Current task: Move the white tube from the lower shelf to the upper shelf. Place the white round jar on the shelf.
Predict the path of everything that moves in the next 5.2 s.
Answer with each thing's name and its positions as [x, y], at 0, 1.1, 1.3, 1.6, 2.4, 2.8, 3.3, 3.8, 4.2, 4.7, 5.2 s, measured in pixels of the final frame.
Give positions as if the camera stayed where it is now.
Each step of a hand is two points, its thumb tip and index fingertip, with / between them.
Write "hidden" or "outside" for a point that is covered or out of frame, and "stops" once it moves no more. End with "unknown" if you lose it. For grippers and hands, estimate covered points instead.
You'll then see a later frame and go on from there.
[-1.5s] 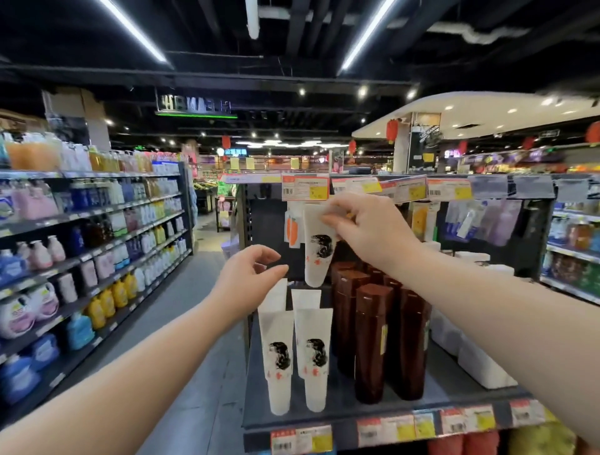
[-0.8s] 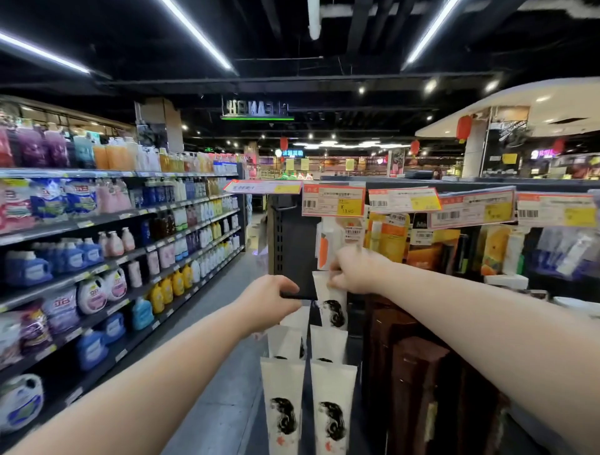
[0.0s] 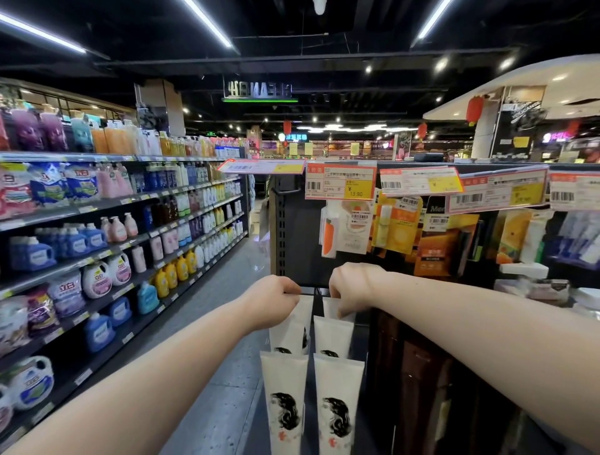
left hand: [297, 290]/[302, 284] [404, 299]/[399, 274] [497, 338]/[489, 299] outside outside outside outside outside outside outside outside
right hand: [338, 311]/[339, 301] [440, 309]/[438, 295] [566, 362]/[554, 339] outside unknown

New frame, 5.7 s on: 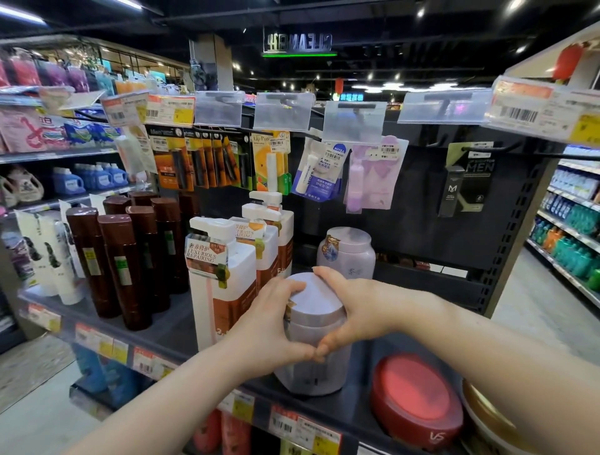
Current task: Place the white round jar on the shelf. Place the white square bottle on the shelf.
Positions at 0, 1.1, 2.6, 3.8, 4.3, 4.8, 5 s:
white round jar: [314, 336] [313, 336] [316, 341] [288, 335] stops
white round jar: [346, 257] [338, 274] stops
left hand: [325, 351]/[309, 278] [340, 334]/[334, 269] [327, 352]/[286, 260] [226, 319]/[217, 273] [206, 330]/[203, 278] [88, 271]/[69, 242] [104, 275]/[76, 242]
right hand: [316, 349]/[310, 264] [324, 269]/[336, 238] [299, 311]/[296, 284] [209, 289]/[242, 242] [210, 275]/[246, 248] [69, 252]/[93, 219] [107, 283]/[156, 252]

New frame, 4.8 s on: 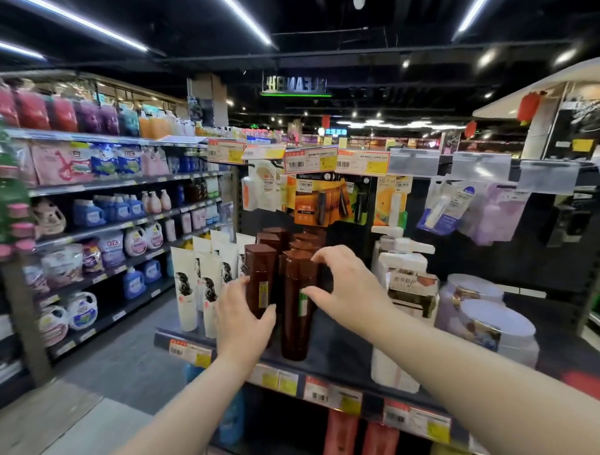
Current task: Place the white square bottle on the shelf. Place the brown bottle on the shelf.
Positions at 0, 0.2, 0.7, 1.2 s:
left hand: [273, 303]/[249, 276] [272, 306]/[234, 276] [271, 326]/[252, 305] [269, 328]/[251, 311]
right hand: [301, 285]/[308, 255] [296, 314]/[322, 284] [284, 337]/[303, 319] [281, 341]/[305, 321]

